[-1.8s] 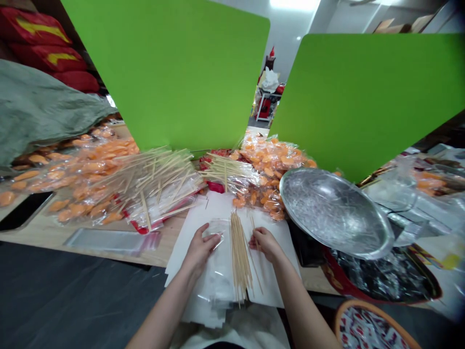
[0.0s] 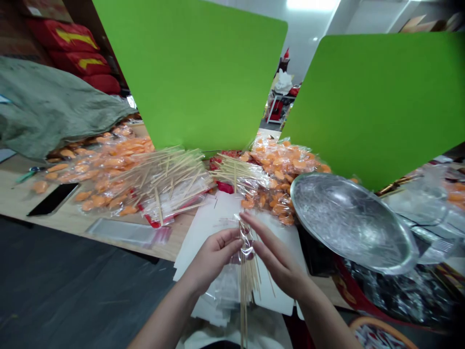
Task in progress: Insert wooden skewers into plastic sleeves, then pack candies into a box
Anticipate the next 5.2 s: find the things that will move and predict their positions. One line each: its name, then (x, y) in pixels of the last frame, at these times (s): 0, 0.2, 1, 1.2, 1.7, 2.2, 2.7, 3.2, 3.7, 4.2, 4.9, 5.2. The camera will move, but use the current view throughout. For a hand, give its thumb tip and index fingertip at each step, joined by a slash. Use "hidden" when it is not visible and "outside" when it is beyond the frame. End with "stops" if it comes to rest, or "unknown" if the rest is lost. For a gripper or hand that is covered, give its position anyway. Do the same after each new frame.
small bunch of wooden skewers: (243, 286) (243, 288) (234, 279) (238, 295) (260, 277) (255, 294) (253, 300) (244, 272) (240, 168) (243, 170) hidden hidden
clear plastic sleeve: (241, 286) (239, 288) (230, 282) (235, 293) (256, 276) (245, 294) (247, 298) (236, 274) (243, 171) (247, 172) hidden hidden
small bunch of wooden skewers: hidden hidden hidden hidden hidden hidden hidden hidden hidden (255, 257) (284, 245) (281, 238)
clear plastic sleeve: hidden hidden hidden hidden hidden hidden hidden hidden hidden (226, 250) (228, 258) (229, 265)
left hand: (245, 239)/(250, 233) (247, 242)/(250, 239) (245, 240)/(252, 237) (241, 234)/(245, 234) (253, 233)/(257, 235) (251, 243)/(254, 238) (253, 243)/(250, 231) (250, 239)/(246, 232) (227, 243)/(230, 231) (233, 245)/(223, 228) (236, 236)/(231, 227) (244, 237)/(240, 221)
right hand: (255, 239)/(247, 214) (252, 230)/(250, 235) (255, 230)/(248, 230) (295, 208)/(290, 208) (326, 210)/(318, 203) (259, 243)/(257, 238) (264, 251)/(255, 254) (255, 240)/(249, 236) (266, 171)/(262, 179) (253, 244)/(255, 246) (283, 226)/(279, 226) (275, 240)/(274, 248)

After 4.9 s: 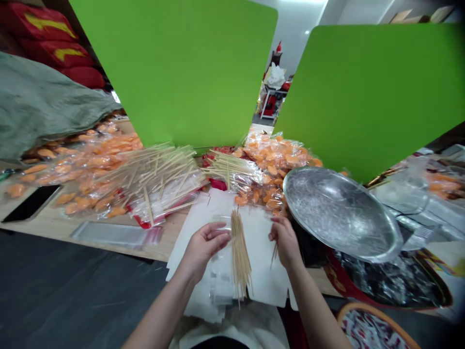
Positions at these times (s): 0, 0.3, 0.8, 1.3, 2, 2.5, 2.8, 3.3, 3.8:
small bunch of wooden skewers: (277, 240) (274, 234) (303, 194) (267, 199) (220, 293) (224, 286) (227, 277) (234, 273) (232, 275)
clear plastic sleeve: (220, 257) (221, 265) (223, 270) (222, 273) (219, 291) (220, 286) (222, 285) (228, 281) (229, 278)
left hand: (228, 234)/(224, 225) (236, 235)/(232, 219) (241, 240)/(243, 235) (241, 246)/(246, 239) (244, 250)/(247, 243) (235, 235)/(238, 235) (240, 240)/(244, 234) (245, 241)/(250, 237) (238, 235)/(239, 235)
right hand: (276, 222)/(272, 222) (269, 236)/(267, 244) (282, 202)/(269, 213) (254, 207)/(247, 221) (241, 245)/(233, 214) (247, 234)/(248, 231) (243, 238)/(234, 233) (251, 238)/(245, 237) (293, 205)/(290, 207)

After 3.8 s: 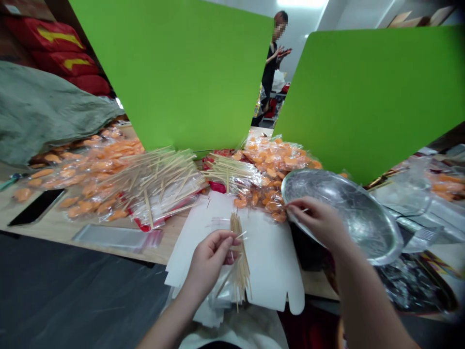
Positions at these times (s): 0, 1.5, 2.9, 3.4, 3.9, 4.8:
small bunch of wooden skewers: (227, 276) (231, 288) hidden hidden hidden hidden
small bunch of wooden skewers: hidden hidden (245, 251) (263, 241) (310, 221) (216, 289)
clear plastic sleeve: hidden hidden (215, 257) (213, 262) (218, 269) (215, 287)
left hand: (234, 236)/(236, 237) (239, 242)/(230, 226) (212, 232)/(216, 230) (223, 234)/(221, 230) (235, 249)/(234, 236) (237, 251)/(240, 235)
right hand: (289, 207)/(286, 208) (241, 238)/(234, 224) (244, 242)/(244, 244) (258, 228)/(258, 229) (292, 217)/(283, 225) (235, 247)/(234, 212)

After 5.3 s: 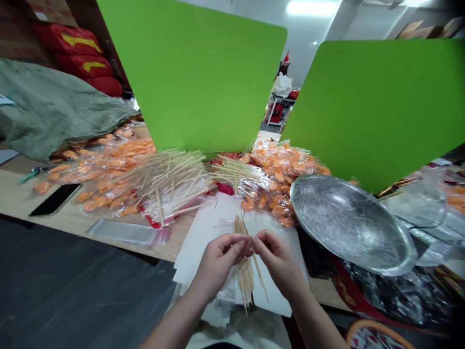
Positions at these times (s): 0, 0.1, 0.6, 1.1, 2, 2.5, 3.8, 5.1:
small bunch of wooden skewers: (237, 274) (235, 281) (242, 270) (250, 289) (255, 302) (244, 280) hidden hidden
clear plastic sleeve: (231, 278) (231, 281) (235, 277) (243, 286) (245, 294) (237, 281) hidden hidden
small bunch of wooden skewers: hidden hidden hidden hidden hidden hidden (255, 248) (285, 241)
left hand: (246, 241)/(250, 241) (246, 241)/(250, 239) (252, 244)/(256, 244) (245, 240)/(250, 241) (242, 240)/(245, 232) (252, 246)/(246, 232) (227, 236)/(226, 228) (235, 237)/(234, 234)
right hand: (252, 238)/(252, 246) (262, 238)/(262, 234) (259, 236)/(253, 236) (331, 207)/(333, 205) (262, 250)/(258, 254) (258, 242)/(250, 235) (254, 239)/(253, 243) (282, 234)/(273, 237)

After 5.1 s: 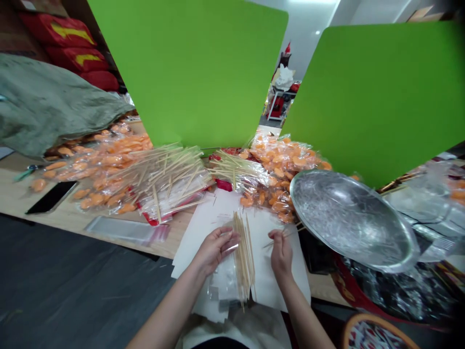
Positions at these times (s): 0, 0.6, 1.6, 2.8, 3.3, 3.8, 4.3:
small bunch of wooden skewers: (283, 236) (246, 239) (270, 209) (233, 266) (234, 266) (238, 270) (253, 269)
clear plastic sleeve: (220, 264) (194, 234) (222, 272) (225, 277) (226, 275) (232, 269) (247, 268)
left hand: (233, 232)/(232, 229) (210, 212)/(209, 204) (246, 256)/(252, 244) (242, 237)/(247, 232) (240, 235)/(246, 227) (241, 228)/(241, 229) (252, 227)/(250, 230)
right hand: (281, 229)/(272, 232) (233, 243)/(232, 247) (268, 201)/(260, 218) (247, 228)/(250, 240) (247, 237)/(241, 223) (306, 198)/(300, 198) (289, 226)/(281, 215)

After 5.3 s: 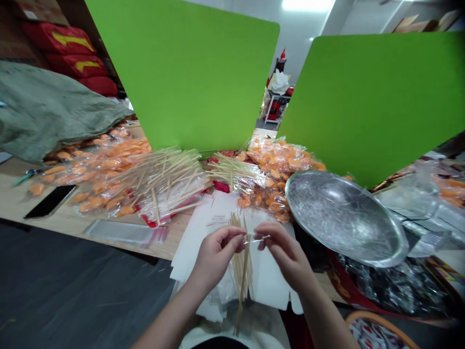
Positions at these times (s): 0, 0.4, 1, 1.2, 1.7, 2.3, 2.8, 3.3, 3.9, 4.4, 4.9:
small bunch of wooden skewers: (243, 286) (228, 272) (235, 171) (233, 167) hidden hidden hidden hidden hidden hidden hidden
clear plastic sleeve: (238, 283) (225, 272) (239, 175) (238, 171) hidden hidden hidden hidden hidden hidden hidden
small bunch of wooden skewers: hidden hidden hidden (245, 245) (253, 250) (245, 237) (231, 245) (247, 239) (283, 213) (243, 234) (217, 293)
clear plastic sleeve: hidden hidden hidden (216, 256) (216, 261) (216, 254) (217, 257) (177, 245) (224, 275) (223, 285) (219, 290)
left hand: (245, 236)/(247, 233) (226, 227)/(228, 217) (216, 246)/(225, 236) (218, 243)/(211, 222) (211, 237)/(210, 225) (214, 231)/(209, 224) (215, 230)/(212, 230) (189, 219)/(184, 215) (247, 264)/(246, 249) (251, 265)/(253, 256) (248, 263)/(243, 226)
right hand: (268, 241)/(257, 231) (242, 229)/(238, 241) (251, 189)/(251, 194) (246, 233)/(247, 234) (253, 235)/(251, 237) (249, 236)/(247, 235) (232, 235)/(226, 235) (243, 225)/(240, 231) (282, 206)/(270, 224) (259, 205)/(253, 188) (242, 235)/(243, 241)

